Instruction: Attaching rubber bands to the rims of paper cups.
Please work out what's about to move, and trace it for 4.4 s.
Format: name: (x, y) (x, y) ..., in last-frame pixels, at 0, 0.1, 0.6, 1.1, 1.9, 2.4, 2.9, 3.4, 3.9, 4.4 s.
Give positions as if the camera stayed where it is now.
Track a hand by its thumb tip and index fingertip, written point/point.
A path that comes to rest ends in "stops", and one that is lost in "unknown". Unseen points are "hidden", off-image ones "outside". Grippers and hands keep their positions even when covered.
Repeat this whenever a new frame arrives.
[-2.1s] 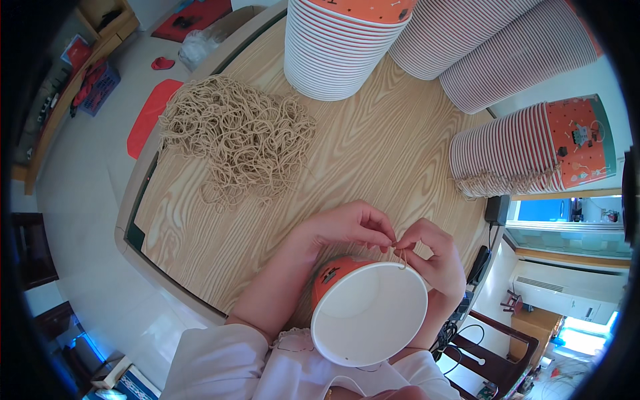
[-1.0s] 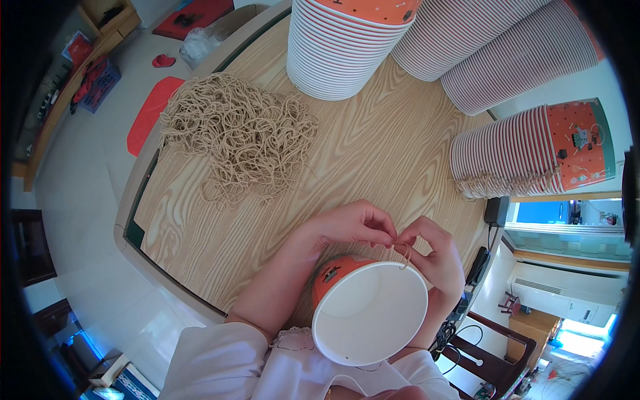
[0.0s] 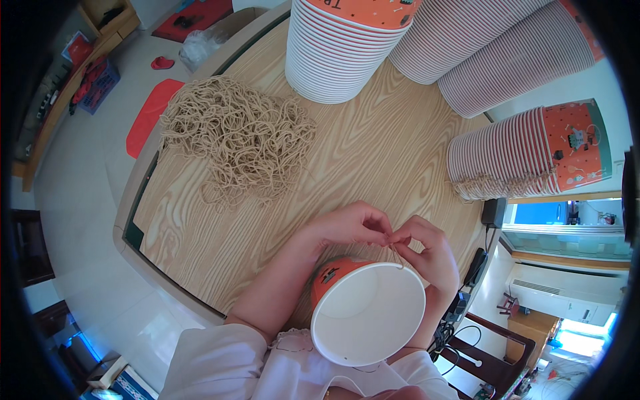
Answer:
orange paper cup with white interior: (366, 311) (367, 311) (366, 310) (362, 317) (358, 318) (357, 318) (357, 319) (357, 320) (355, 322) (368, 311)
piece of tan twine: (391, 246) (392, 245) (390, 253) (387, 266) (378, 274) (378, 274) (381, 270) (383, 269) (383, 269) (383, 219)
left hand: (386, 244)/(390, 241) (388, 243)/(391, 240) (386, 242)/(388, 239) (381, 263)/(391, 254) (371, 272)/(379, 267) (372, 272)/(379, 268) (376, 267)/(382, 262) (374, 267)/(378, 263) (379, 265)/(385, 260) (357, 204)/(378, 201)
right hand: (395, 249)/(392, 238) (395, 249)/(391, 238) (399, 264)/(393, 257) (396, 276)/(388, 270) (386, 280)/(389, 268) (383, 284)/(380, 276) (383, 285)/(379, 278) (388, 292)/(383, 281) (389, 289)/(389, 277) (414, 278)/(423, 270)

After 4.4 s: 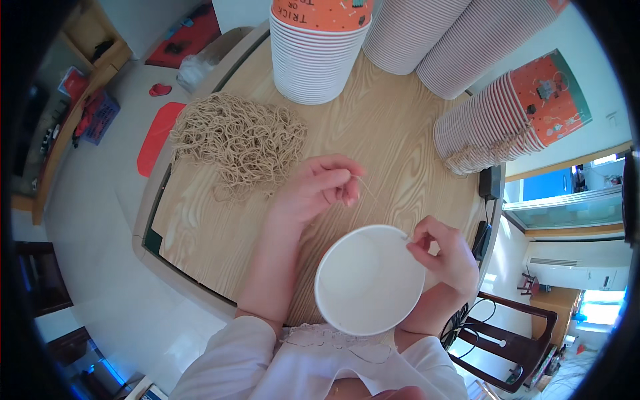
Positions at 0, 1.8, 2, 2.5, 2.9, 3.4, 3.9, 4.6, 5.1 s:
piece of tan twine: (372, 195) (357, 276) (350, 266) (362, 276) (363, 281) (358, 288) (358, 293) (358, 288) (349, 278)
left hand: (344, 182)/(364, 178) (377, 257)/(368, 249) (364, 247)/(364, 224) (389, 265)/(400, 243) (381, 257)/(381, 249) (384, 257)/(383, 249) (386, 259)/(383, 253) (387, 256)/(386, 248) (365, 239)/(360, 236)
right hand: (412, 248)/(419, 240) (408, 249)/(411, 237) (421, 241)/(425, 231) (397, 261)/(403, 252) (399, 255)/(408, 248) (391, 258)/(401, 243) (393, 259)/(402, 249) (393, 257)/(405, 247) (398, 226)/(401, 221)

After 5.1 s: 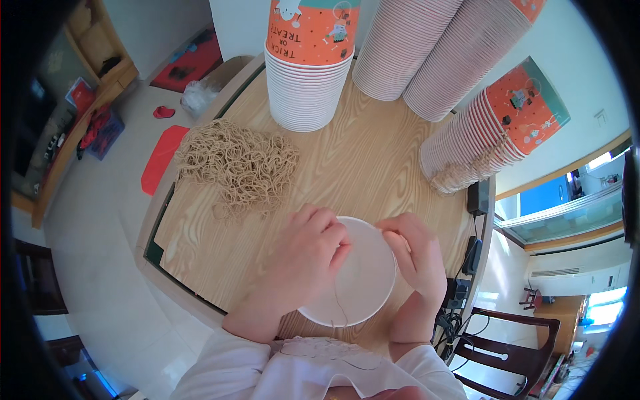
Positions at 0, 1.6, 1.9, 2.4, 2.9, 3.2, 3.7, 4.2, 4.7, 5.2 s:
orange paper cup with white interior: (347, 273) (347, 273) (347, 273) (347, 273) (347, 273) (347, 273) (333, 287) (339, 287) (343, 288) (344, 287)
piece of tan twine: (334, 286) (328, 292) (312, 299) (315, 293) (316, 293) (320, 311) (315, 298) (314, 298) (318, 296) (318, 293)
left hand: (349, 250)/(344, 247) (352, 272)/(353, 258) (349, 267)/(347, 264) (351, 264)/(348, 264) (350, 264)/(347, 262) (340, 277)/(350, 265) (324, 267)/(324, 263) (321, 267)/(328, 258) (327, 263)/(338, 253) (325, 261)/(337, 249)
right hand: (380, 239)/(383, 234) (363, 266)/(368, 259) (364, 262)/(367, 254) (363, 266)/(366, 254) (363, 265)/(370, 255) (360, 252)/(368, 249) (360, 233)/(361, 232) (354, 243)/(351, 240) unknown

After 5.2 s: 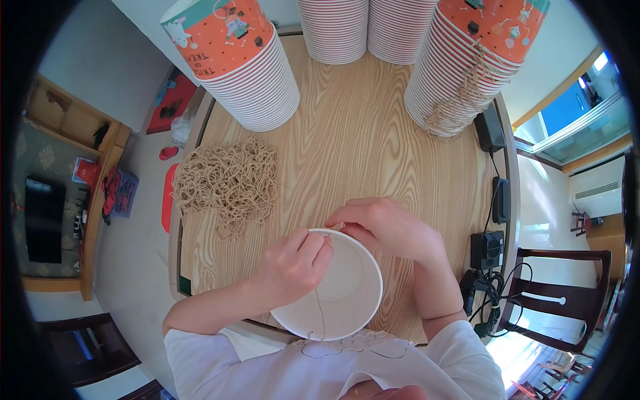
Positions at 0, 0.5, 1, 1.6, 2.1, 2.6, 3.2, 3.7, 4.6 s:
orange paper cup with white interior: (327, 285) (326, 285) (347, 295) (350, 294) (354, 294) (354, 295) (354, 295) (354, 295) (350, 289)
piece of tan twine: (317, 291) (315, 289) (340, 228) (315, 266) (330, 280) (342, 275) (341, 277) (345, 275) (352, 278)
left hand: (317, 256)/(325, 241) (318, 253)/(325, 238) (341, 244)/(332, 233) (363, 222)/(368, 221) (359, 222)/(364, 221) (360, 220)/(361, 220) (359, 220)/(357, 220) (357, 218)/(353, 220) (358, 300)/(361, 265)
right hand: (344, 232)/(336, 226) (342, 228)/(341, 224) (354, 217)/(352, 212) (368, 228)/(353, 213) (359, 220)/(347, 207) (359, 218)/(356, 208) (359, 211)/(367, 207) (362, 208)/(365, 205) (356, 222)/(358, 216)

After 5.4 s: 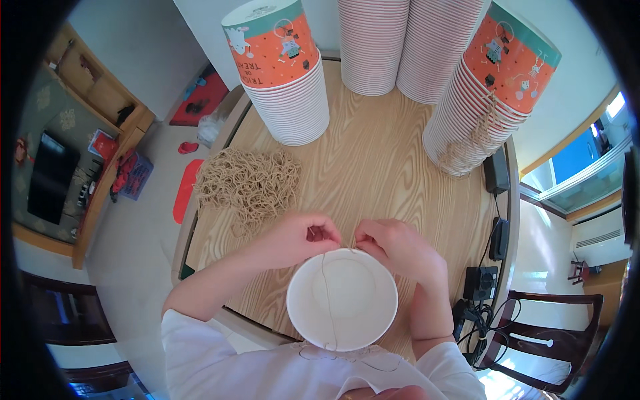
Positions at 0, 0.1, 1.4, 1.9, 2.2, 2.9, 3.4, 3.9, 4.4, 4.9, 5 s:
orange paper cup with white interior: (342, 299) (344, 300) (353, 311) (352, 309) (352, 310) (351, 307) (351, 307) (351, 307) (352, 305) (352, 299) (352, 299)
piece of tan twine: (324, 275) (327, 275) (339, 288) (346, 289) (344, 288) (343, 285) (345, 286) (345, 286) (347, 284) stops
left hand: (336, 245)/(341, 241) (343, 241)/(345, 237) (360, 264)/(359, 261) (362, 258)/(359, 253) (363, 257)/(357, 253) (360, 246)/(359, 246) (359, 250)/(362, 249) (357, 259)/(363, 254) (358, 252)/(360, 247) (357, 244)/(357, 239) (356, 243)/(356, 239)
right hand: (361, 245)/(365, 239) (362, 245)/(365, 238) (371, 254)/(373, 246) (369, 260)/(376, 252) (367, 262)/(373, 253) (364, 259)/(371, 252) (366, 259)/(370, 251) (364, 262)/(369, 247) (366, 252)/(367, 242) (367, 248)/(369, 237) (366, 248)/(368, 237)

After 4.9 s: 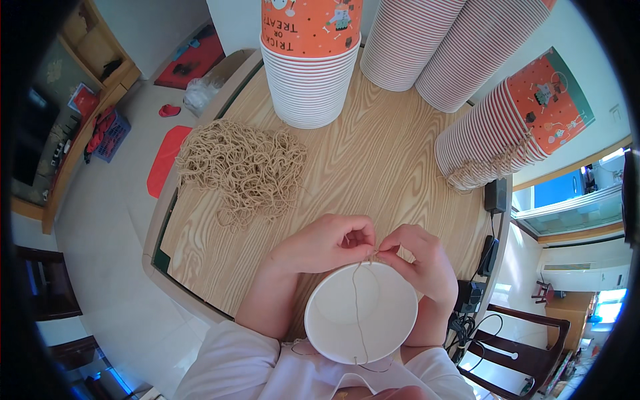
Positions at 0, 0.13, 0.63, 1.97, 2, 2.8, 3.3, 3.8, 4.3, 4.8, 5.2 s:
left hand: (371, 253)/(369, 247) (369, 252)/(369, 248) (371, 253)/(372, 247) (365, 242)/(364, 236) (364, 241)/(363, 236) (356, 251)/(359, 242) (362, 265)/(362, 257) (361, 265)/(357, 257) (364, 261)/(360, 252) (362, 256)/(357, 248) (361, 256)/(356, 249)
right hand: (381, 259)/(385, 248) (379, 259)/(384, 248) (381, 256)/(386, 245) (383, 251)/(386, 242) (383, 250)/(385, 242) (377, 268)/(370, 266) (378, 267)/(371, 266) (380, 264)/(376, 264) (372, 260)/(372, 254) stops

